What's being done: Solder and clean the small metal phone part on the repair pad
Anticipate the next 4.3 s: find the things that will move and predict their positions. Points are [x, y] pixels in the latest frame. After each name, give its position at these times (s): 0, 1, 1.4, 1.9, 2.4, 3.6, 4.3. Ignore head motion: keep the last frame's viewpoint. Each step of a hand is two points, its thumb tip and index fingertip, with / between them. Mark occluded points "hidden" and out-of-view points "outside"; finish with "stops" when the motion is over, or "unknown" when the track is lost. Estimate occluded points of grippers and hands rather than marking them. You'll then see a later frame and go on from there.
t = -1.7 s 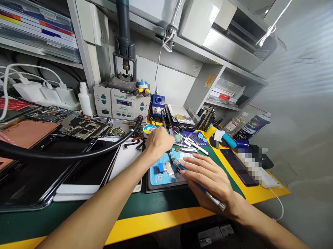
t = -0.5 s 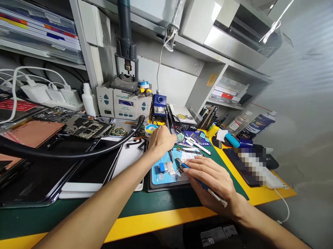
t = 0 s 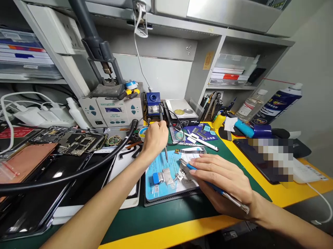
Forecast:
blue-handled cleaning brush: [211, 184] [199, 195] [200, 197] [196, 201] [199, 200] [190, 199] [191, 199]
left hand: [170, 124]/[165, 128] [172, 130]/[168, 138] [172, 131]/[168, 140] [172, 131]/[167, 140] [171, 132]/[165, 139] [171, 131]/[166, 135] [171, 131]/[166, 134]
right hand: [198, 178]/[191, 176] [192, 189]/[181, 181] [192, 191]/[180, 184] [189, 195]/[178, 188] [191, 192]/[180, 184] [188, 195]/[176, 187] [186, 193]/[174, 187]

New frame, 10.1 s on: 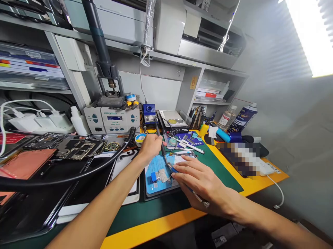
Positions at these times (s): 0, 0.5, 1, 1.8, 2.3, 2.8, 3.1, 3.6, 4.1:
blue-handled cleaning brush: [187, 184] [187, 190] [187, 186] [186, 188] [199, 151] [193, 151] [193, 149] [192, 150] [191, 177]
right hand: [185, 184]/[174, 181] [184, 190]/[172, 186] [183, 184]/[172, 181] [183, 188]/[170, 184] [188, 152]/[187, 154] [188, 153]/[184, 151] [186, 149]/[185, 156] [185, 151]/[184, 157] [184, 175]/[176, 170]

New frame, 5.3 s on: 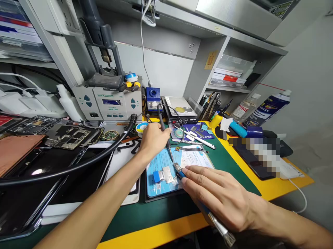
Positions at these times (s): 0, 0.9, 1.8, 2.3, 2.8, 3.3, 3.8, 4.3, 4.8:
blue-handled cleaning brush: [199, 200] [193, 199] [198, 195] [197, 194] [192, 193] [189, 196] [192, 194] [190, 192] [186, 205]
right hand: [199, 195]/[186, 184] [190, 190]/[180, 181] [193, 187]/[182, 182] [190, 190]/[179, 181] [191, 188]/[179, 177] [191, 195]/[177, 180] [195, 201]/[179, 185] [194, 197]/[179, 185] [186, 204]/[173, 190]

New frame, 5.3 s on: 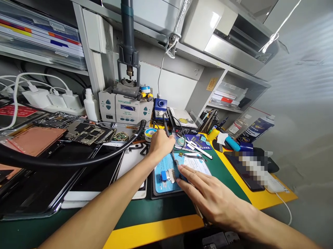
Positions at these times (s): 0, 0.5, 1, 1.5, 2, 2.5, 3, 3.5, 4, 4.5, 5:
blue-handled cleaning brush: [190, 192] [192, 193] [191, 193] [190, 193] [191, 196] [190, 190] [212, 171] [200, 193] [206, 190] [203, 185] [223, 156]
right hand: [195, 191]/[180, 182] [194, 196]/[180, 185] [194, 194]/[178, 185] [193, 194]/[177, 185] [194, 194]/[179, 187] [194, 191]/[179, 184] [200, 172]/[194, 165] [193, 187]/[187, 180] [195, 185]/[190, 181] [194, 182]/[189, 178] [218, 151]/[213, 154]

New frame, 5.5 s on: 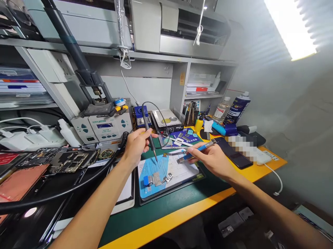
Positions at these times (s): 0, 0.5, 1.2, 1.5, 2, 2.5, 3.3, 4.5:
black soldering iron: [150, 138] [150, 135] [145, 103] [140, 100] [140, 109] [139, 116] hidden hidden
blue-handled cleaning brush: [197, 151] [194, 147] [201, 140] [205, 137] [205, 136] [203, 138] [178, 166] [192, 146]
small metal phone part with blue end: [157, 180] [157, 180] [157, 180] [157, 180] [157, 180] [157, 180] [153, 173] [152, 145]
left hand: [153, 130]/[153, 131] [155, 130]/[154, 130] [152, 99]/[148, 99] [148, 102]/[144, 97] [150, 108]/[145, 104] [148, 117]/[143, 114] [149, 172]/[145, 172] [152, 143]/[148, 139]
right hand: [188, 149]/[189, 153] [191, 142]/[191, 148] [196, 134]/[196, 137] [198, 132]/[197, 137] [199, 132]/[198, 134] [199, 131]/[198, 136] [176, 176]/[175, 178] [187, 155]/[189, 154]

